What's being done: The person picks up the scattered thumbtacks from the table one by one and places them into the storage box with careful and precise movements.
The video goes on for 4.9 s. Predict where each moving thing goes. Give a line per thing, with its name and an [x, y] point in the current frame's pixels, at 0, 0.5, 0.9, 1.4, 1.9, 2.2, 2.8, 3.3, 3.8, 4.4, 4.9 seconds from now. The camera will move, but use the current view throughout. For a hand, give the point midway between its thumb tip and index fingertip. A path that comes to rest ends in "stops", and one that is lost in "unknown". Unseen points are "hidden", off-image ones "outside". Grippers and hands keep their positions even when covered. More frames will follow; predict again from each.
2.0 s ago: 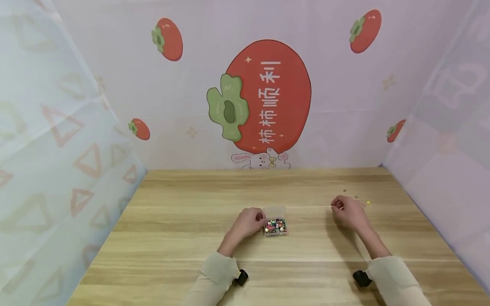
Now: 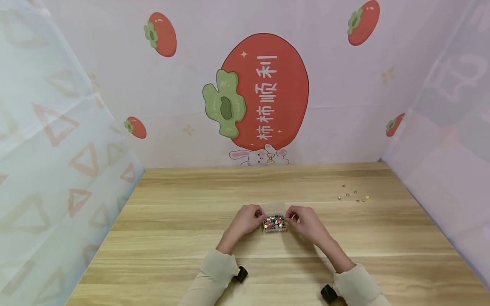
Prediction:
silver thumbtack: [339, 198] [339, 198] [339, 198] [339, 198] [339, 198] [339, 198] [340, 200] [338, 203] [325, 206] [295, 213] [271, 219]
right hand: [283, 222] [277, 223] [282, 220] [310, 213] [330, 204] [336, 201] [338, 203] [338, 203] [325, 206] [293, 214] [269, 223]

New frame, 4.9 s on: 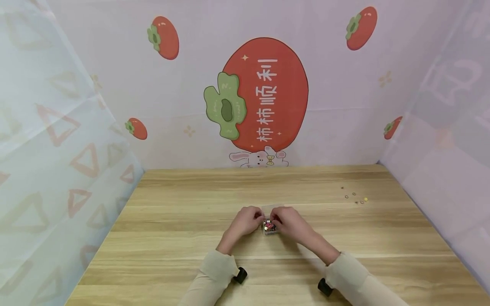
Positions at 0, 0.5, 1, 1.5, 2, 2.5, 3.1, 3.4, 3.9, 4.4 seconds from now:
metallic thumbtack: [346, 196] [346, 196] [346, 196] [346, 196] hidden hidden [346, 197] [343, 199] [331, 201] [315, 205]
right hand: [269, 224] [263, 222] [271, 220] [301, 208] [328, 198] [345, 195] [350, 199] [344, 201] [331, 202] [313, 206]

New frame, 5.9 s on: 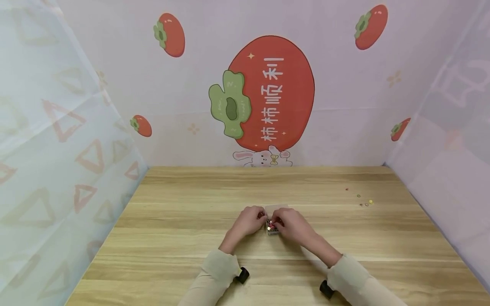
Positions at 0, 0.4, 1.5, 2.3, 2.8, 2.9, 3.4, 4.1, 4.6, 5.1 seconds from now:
reddish thumbtack: [361, 205] [361, 205] hidden [360, 204] [353, 199] [349, 199] [334, 204] [299, 218] [283, 221] hidden
right hand: [271, 225] [292, 219] [356, 200] [361, 207] [352, 200] [349, 200] [333, 206] [299, 220] [281, 223] [280, 219]

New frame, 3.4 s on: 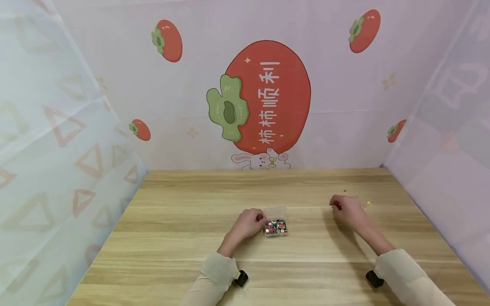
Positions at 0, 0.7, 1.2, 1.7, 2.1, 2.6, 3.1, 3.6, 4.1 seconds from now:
reddish thumbtack: [331, 205] [297, 219] [280, 222] hidden hidden hidden hidden hidden hidden
right hand: [330, 207] [297, 221] [279, 224] [278, 221] [299, 217] [331, 211] [355, 204] [371, 204] [367, 206]

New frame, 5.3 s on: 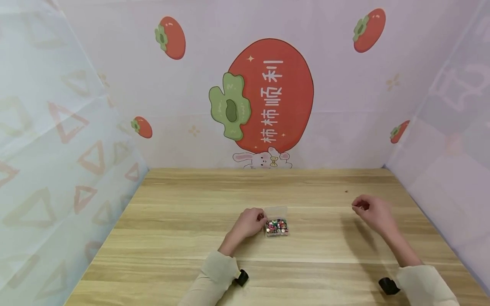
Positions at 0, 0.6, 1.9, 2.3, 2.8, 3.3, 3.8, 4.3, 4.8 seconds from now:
yellow thumbtack: [353, 207] [313, 217] [286, 229] [286, 229] hidden hidden hidden hidden hidden
pale thumbtack: hidden hidden hidden hidden hidden hidden [373, 206] [372, 209] [358, 210]
right hand: [351, 208] [310, 219] [301, 224] [327, 218] [358, 209] [374, 206] [374, 208] [375, 210] [358, 209]

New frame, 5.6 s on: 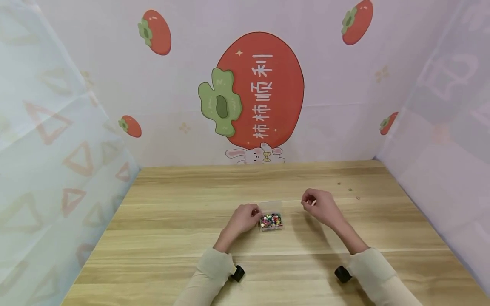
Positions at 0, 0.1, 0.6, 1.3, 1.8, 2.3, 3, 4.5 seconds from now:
pale thumbtack: [302, 203] [297, 204] [281, 211] hidden hidden hidden hidden hidden
brass-colored thumbtack: [358, 198] [358, 198] [358, 198] [358, 198] [358, 198] [358, 198] [357, 198] [306, 208]
right hand: [301, 204] [295, 206] [279, 214] [283, 213] [315, 201] [350, 192] [357, 199] [303, 210]

